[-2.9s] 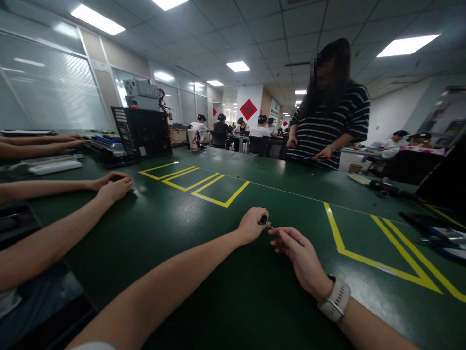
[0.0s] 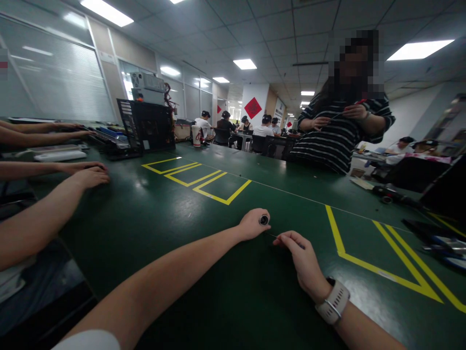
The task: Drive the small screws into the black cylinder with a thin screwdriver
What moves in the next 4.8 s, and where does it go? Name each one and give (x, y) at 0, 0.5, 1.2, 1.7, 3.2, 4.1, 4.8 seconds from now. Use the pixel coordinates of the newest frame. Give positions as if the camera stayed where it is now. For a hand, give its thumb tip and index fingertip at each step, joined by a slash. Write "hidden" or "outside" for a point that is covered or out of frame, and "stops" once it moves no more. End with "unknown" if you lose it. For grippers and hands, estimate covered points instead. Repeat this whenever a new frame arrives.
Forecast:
thin screwdriver with purple handle: (284, 238) (286, 231) (282, 238) (281, 229) (287, 232) (285, 236) (284, 236)
right hand: (281, 235)/(277, 240) (290, 231)/(285, 233) (274, 237)/(271, 237) (284, 230)/(278, 229) (292, 230)/(287, 231) (286, 232)/(282, 237) (279, 235)/(274, 233)

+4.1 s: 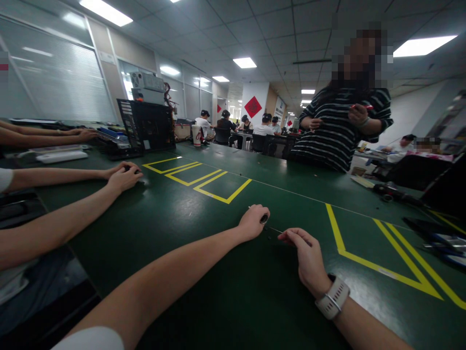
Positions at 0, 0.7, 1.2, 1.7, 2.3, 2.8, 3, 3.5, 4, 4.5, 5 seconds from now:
left hand: (264, 221)/(268, 220) (267, 222)/(268, 221) (269, 224)/(270, 224) (270, 224)/(269, 223) (271, 226)/(270, 224) (271, 226)/(270, 225) (270, 225)/(270, 224) (265, 221)/(267, 222) (269, 224)/(268, 222) (273, 231)/(264, 221) (273, 223)/(270, 221)
right hand: (286, 230)/(282, 235) (279, 233)/(274, 231) (281, 232)/(276, 233) (278, 232)/(275, 233) (288, 228)/(284, 230) (290, 227)/(286, 229) (290, 227)/(286, 229) (290, 229)/(286, 232) (287, 230)/(284, 235) (284, 228)/(284, 226) (281, 231)/(279, 230)

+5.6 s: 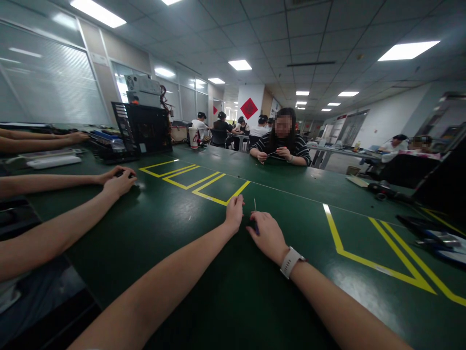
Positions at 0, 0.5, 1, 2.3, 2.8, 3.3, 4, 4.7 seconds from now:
thin screwdriver with purple handle: (256, 214) (270, 210) (331, 212) hidden hidden (398, 223) (296, 270) (306, 272)
black cylinder with silver rim: (253, 225) (271, 222) (328, 219) (350, 223) stops
black cylinder with silver rim: hidden hidden hidden hidden hidden hidden (296, 241) (275, 224)
left hand: (241, 195)/(244, 202) (244, 198)/(247, 203) (248, 200)/(250, 205) (251, 203)/(252, 205) (251, 203)/(252, 206) (263, 206)/(265, 208) (299, 230)/(303, 233) (285, 229)/(281, 217)
right hand: (251, 227)/(250, 221) (270, 219)/(265, 218) (325, 217)/(323, 217) unknown

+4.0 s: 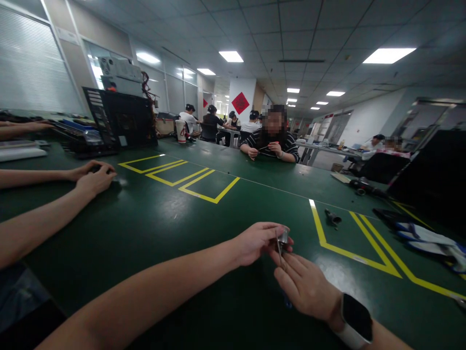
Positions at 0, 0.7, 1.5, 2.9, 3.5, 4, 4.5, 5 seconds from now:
thin screwdriver with purple handle: (282, 267) (291, 270) (316, 263) (295, 254) (296, 256) (299, 260) (300, 257) (302, 261)
black cylinder with silver rim: (282, 239) (263, 222) (272, 231) (268, 247) stops
left hand: (285, 228)/(290, 231) (273, 227)/(268, 215) (284, 245)/(280, 226) (280, 253)/(273, 251) stops
right hand: (281, 274)/(274, 273) (288, 282)/(276, 277) (315, 277)/(299, 262) (298, 250)/(297, 256) (297, 253)/(298, 259) (297, 257)/(298, 264) (299, 253)/(302, 258) (296, 258)/(296, 263)

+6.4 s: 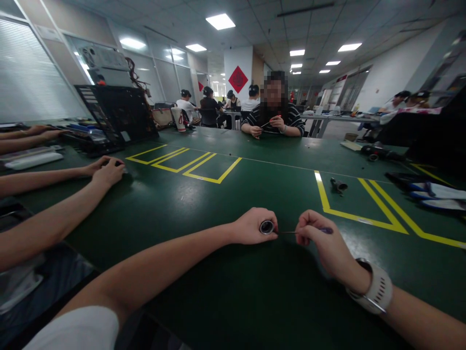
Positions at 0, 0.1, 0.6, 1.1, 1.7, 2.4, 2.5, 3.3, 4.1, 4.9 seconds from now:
thin screwdriver with purple handle: (304, 231) (303, 232) (311, 228) (287, 228) (290, 226) stops
black cylinder with silver rim: (266, 227) (266, 228) (264, 221) (262, 214) (262, 214) (262, 213) (261, 212) (261, 213) (261, 214) (262, 217)
left hand: (277, 239)/(276, 232) (275, 240)/(276, 234) (274, 232)/(274, 227) (277, 220)/(268, 218) (276, 220)/(267, 219) (277, 219)/(267, 218) (276, 218)/(266, 217) (274, 217)/(266, 216) (272, 218)/(266, 218) (272, 221)/(267, 221)
right hand: (298, 230)/(301, 231) (297, 230)/(301, 232) (307, 224)/(312, 226) (289, 231)/(284, 230) (294, 226)/(290, 227) stops

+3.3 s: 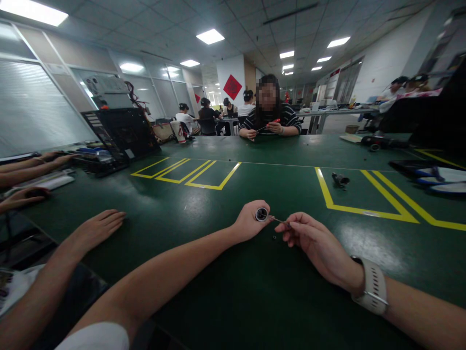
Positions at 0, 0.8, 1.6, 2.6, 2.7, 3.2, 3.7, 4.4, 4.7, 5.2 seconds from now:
thin screwdriver with purple handle: (288, 226) (289, 225) (289, 225) (294, 223) (296, 224) (294, 224) (295, 225) (293, 230) (277, 238) (290, 220)
right hand: (292, 223)/(288, 223) (292, 224)/(289, 224) (293, 224)/(289, 225) (295, 216)/(290, 225) (296, 217)/(290, 226) (293, 219)/(289, 230) (296, 218)/(294, 231) (286, 228)/(280, 234) (277, 253)/(265, 253) (293, 213)/(288, 219)

